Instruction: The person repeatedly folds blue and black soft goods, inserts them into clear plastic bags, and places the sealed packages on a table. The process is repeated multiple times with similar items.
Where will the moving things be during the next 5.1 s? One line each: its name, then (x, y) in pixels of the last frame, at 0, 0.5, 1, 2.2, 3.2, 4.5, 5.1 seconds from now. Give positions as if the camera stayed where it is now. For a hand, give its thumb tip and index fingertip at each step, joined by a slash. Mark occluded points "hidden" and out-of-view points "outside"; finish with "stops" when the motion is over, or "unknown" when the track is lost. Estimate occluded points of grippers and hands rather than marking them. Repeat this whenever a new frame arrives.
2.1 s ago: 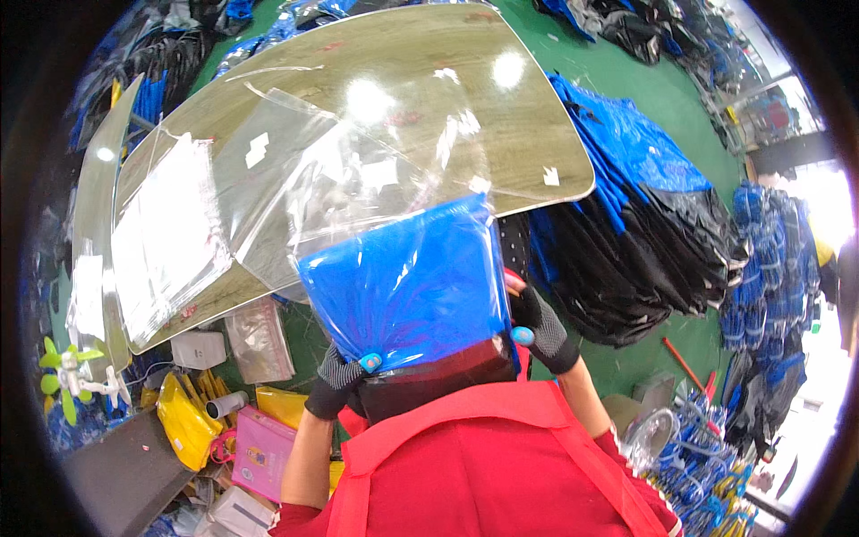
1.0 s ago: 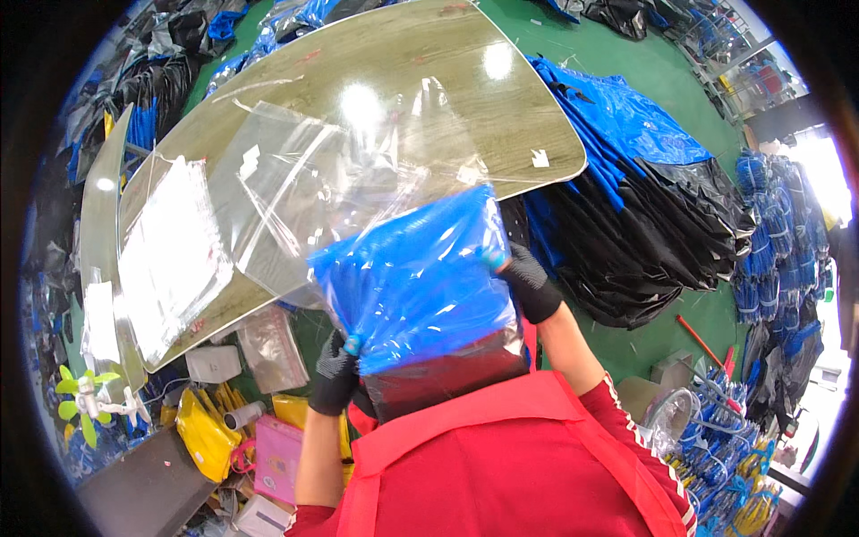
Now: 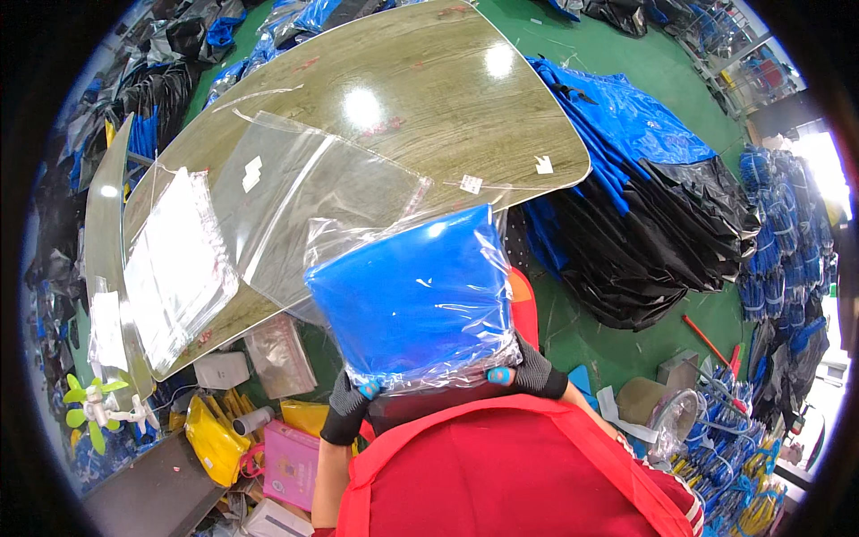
blue and black tarp bag: (419, 309) (366, 170) (391, 72) (367, 100) outside (413, 274) (413, 274)
clear plastic bag: (411, 295) (302, 158) (361, 136) (365, 142) (328, 52) (417, 249) (413, 250)
left hand: (384, 384)/(374, 352) (397, 290)/(393, 278) (332, 153)/(279, 78) (234, 117)/(245, 103) (171, 59)/(172, 48) (305, 159)/(319, 156) (296, 159)/(315, 154)
right hand: (486, 358)/(480, 309) (455, 236)/(476, 162) (541, 122)/(602, 17) (483, 67)/(482, 60) outside (328, 152)/(327, 147) (386, 85)/(369, 78)

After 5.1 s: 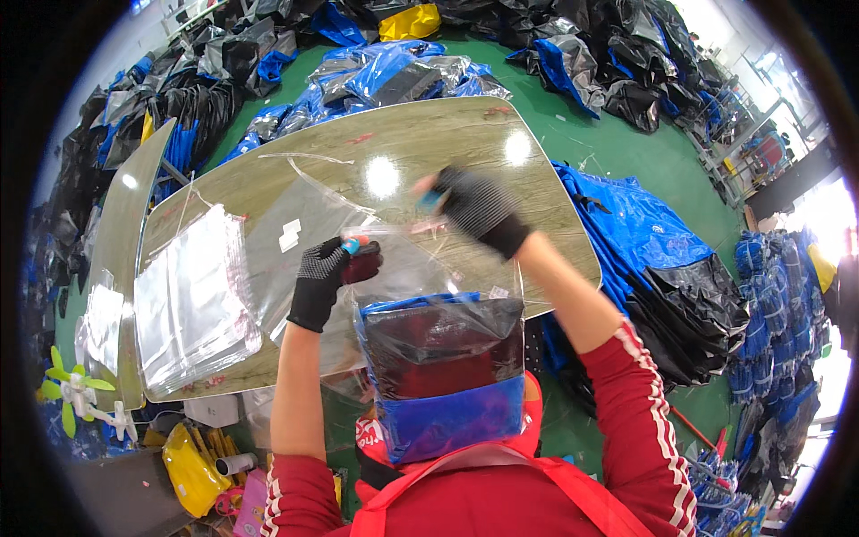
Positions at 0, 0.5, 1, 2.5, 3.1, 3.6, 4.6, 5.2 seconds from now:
blue and black tarp bag: (658, 252) (658, 252) (658, 252) (651, 274) (601, 322) (447, 237) (369, 306) (376, 289)
left hand: (349, 244)/(365, 242) (333, 247)/(348, 248) (317, 293)/(337, 284) (412, 154)/(435, 167) (500, 176)/(495, 185) (164, 292)/(154, 267) (263, 318)/(264, 289) (454, 282)/(459, 261)
right hand: (446, 196)/(432, 186) (561, 132)/(557, 142) (530, 260)/(509, 250) (743, 332)/(740, 326) (513, 437)/(514, 428) (607, 294)/(634, 290) (601, 200)/(599, 203) (552, 198)/(567, 211)

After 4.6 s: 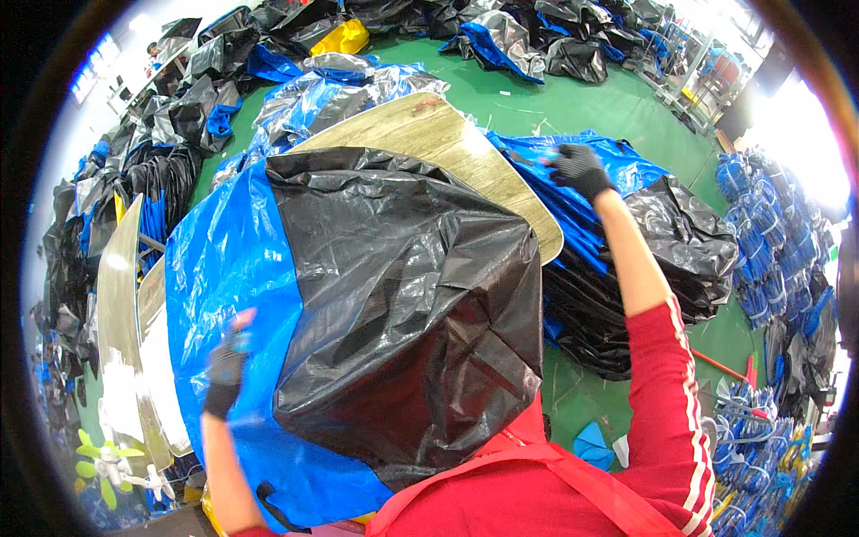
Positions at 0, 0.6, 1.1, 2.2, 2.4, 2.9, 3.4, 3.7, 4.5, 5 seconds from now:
blue and black tarp bag: (342, 322) (346, 305) (345, 310) (373, 293) (367, 297) (359, 267) (375, 268) (385, 287) (348, 300) (352, 291)
left hand: (249, 355)/(245, 329) (414, 280)/(415, 259) (439, 220)/(439, 219) (472, 276)/(471, 236) (466, 269)/(471, 239) (451, 219)/(440, 181) (450, 222)/(437, 199) (477, 275)/(483, 244) (417, 323)/(394, 284) (359, 290)/(339, 246)
right hand: (542, 160)/(542, 164) (485, 173)/(509, 181) (462, 234)/(477, 230) (543, 196)/(544, 159) (468, 105)/(474, 99) (414, 110)/(421, 95) (515, 212)/(558, 141) (580, 305)/(586, 239) (363, 133)/(348, 84) (405, 241)/(379, 223)

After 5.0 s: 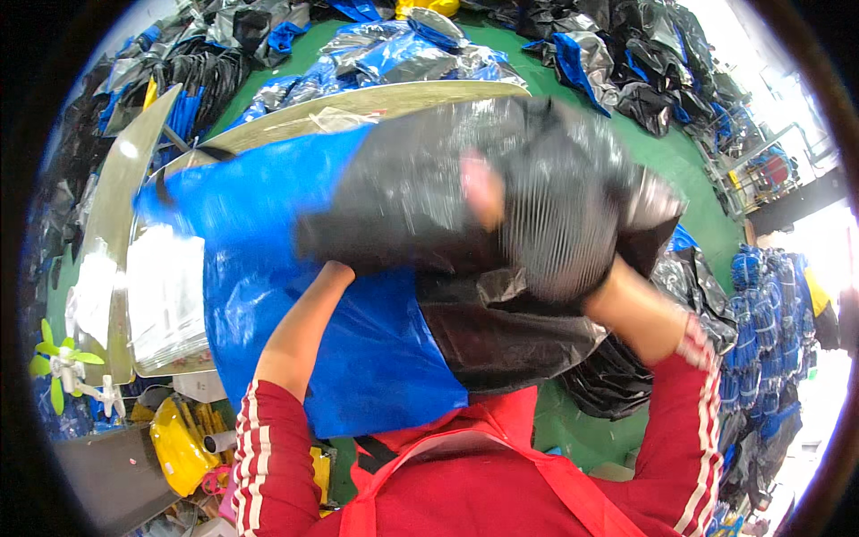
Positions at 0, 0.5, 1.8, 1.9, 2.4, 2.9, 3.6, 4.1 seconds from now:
blue and black tarp bag: (396, 255) (418, 279) (478, 281) (485, 274) (501, 284) (494, 292) (451, 266) (426, 278)
left hand: (401, 256)/(396, 205) (366, 297)/(359, 258) (528, 264)/(533, 233) (553, 259)/(558, 221) (564, 295)/(586, 263) (567, 289)/(588, 263) (544, 304)/(562, 273) (292, 341)/(287, 310)
right hand: (501, 232)/(478, 204) (532, 348)/(514, 331) (628, 247)/(643, 227) (629, 242)/(645, 225) (645, 214)/(639, 206) (617, 300)/(633, 270) (528, 234)/(531, 231) (541, 217)/(552, 217)

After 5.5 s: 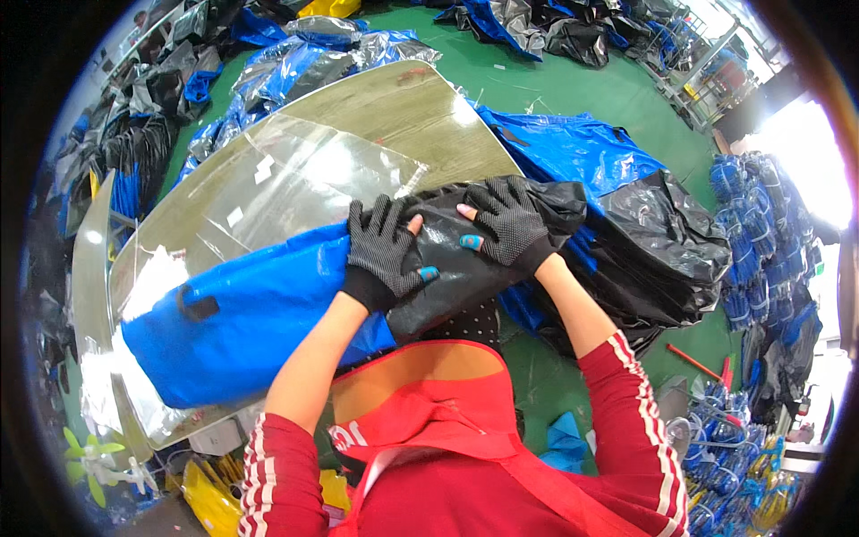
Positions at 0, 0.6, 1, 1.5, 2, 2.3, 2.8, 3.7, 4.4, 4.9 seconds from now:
blue and black tarp bag: (362, 282) (284, 318) (287, 320) (291, 318) (292, 309) (280, 314) (358, 274) (438, 306) (453, 333) (474, 311)
clear plastic bag: (329, 181) (329, 181) (329, 181) (329, 181) (329, 181) (329, 181) (329, 181) (329, 181) (329, 181) (331, 235)
left hand: (431, 278)/(417, 220) (375, 286)/(377, 244) (276, 325)/(260, 285) (204, 325)/(173, 308) (175, 353)/(178, 349) (171, 368)/(182, 358) (391, 240)/(387, 216) (395, 227)/(401, 218) (493, 303)/(502, 257) (357, 284)/(353, 249)
right hand: (474, 238)/(477, 197) (368, 323)/(353, 277) (349, 371)/(323, 299) (307, 352)/(287, 307) (264, 322)/(255, 272) (261, 322)/(251, 281) (322, 359)/(309, 339) (508, 300)/(502, 277) (511, 341)/(501, 314) (540, 319)/(530, 302)

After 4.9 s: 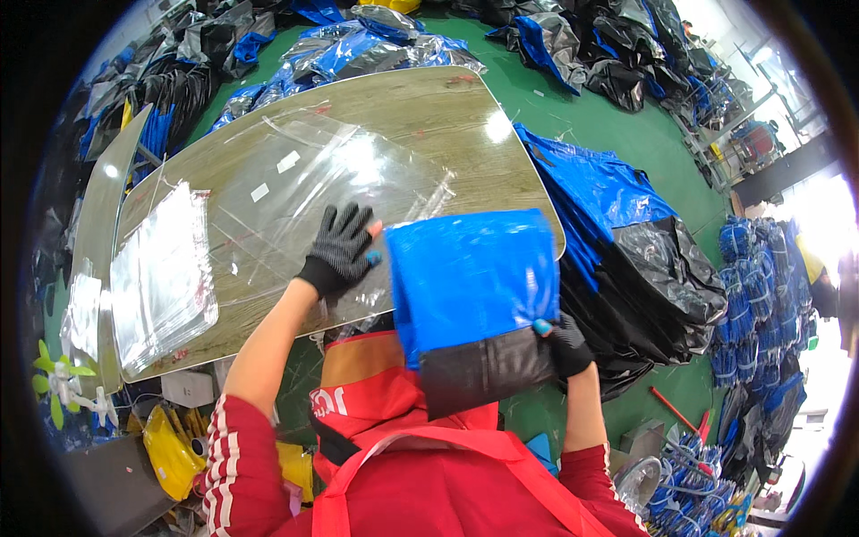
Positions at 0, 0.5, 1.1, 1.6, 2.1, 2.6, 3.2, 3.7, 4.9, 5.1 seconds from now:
blue and black tarp bag: (476, 306) (488, 280) (356, 350) (359, 350) (356, 355) (371, 363) (394, 359) (405, 364) (385, 363) (379, 346)
clear plastic bag: (356, 208) (343, 231) (342, 212) (354, 213) (355, 232) (371, 295) (387, 317) (406, 326) (385, 349) (378, 340)
left hand: (371, 259)/(374, 225) (371, 240)/(364, 236) (327, 298)/(319, 292) (286, 285)/(276, 272) (286, 301)/(292, 290) (333, 397)/(319, 351) (350, 423)/(335, 378) (361, 391)/(351, 352) (336, 407)/(331, 376) (350, 438)/(346, 402)
right hand: (538, 324)/(530, 309) (551, 279)/(541, 275) (434, 255)/(430, 266) (429, 278)/(427, 285) (430, 302)/(431, 301) (432, 379)/(429, 358) (457, 404)/(454, 380) (454, 374)/(457, 336) (445, 430)/(443, 384) (448, 412)/(452, 371)

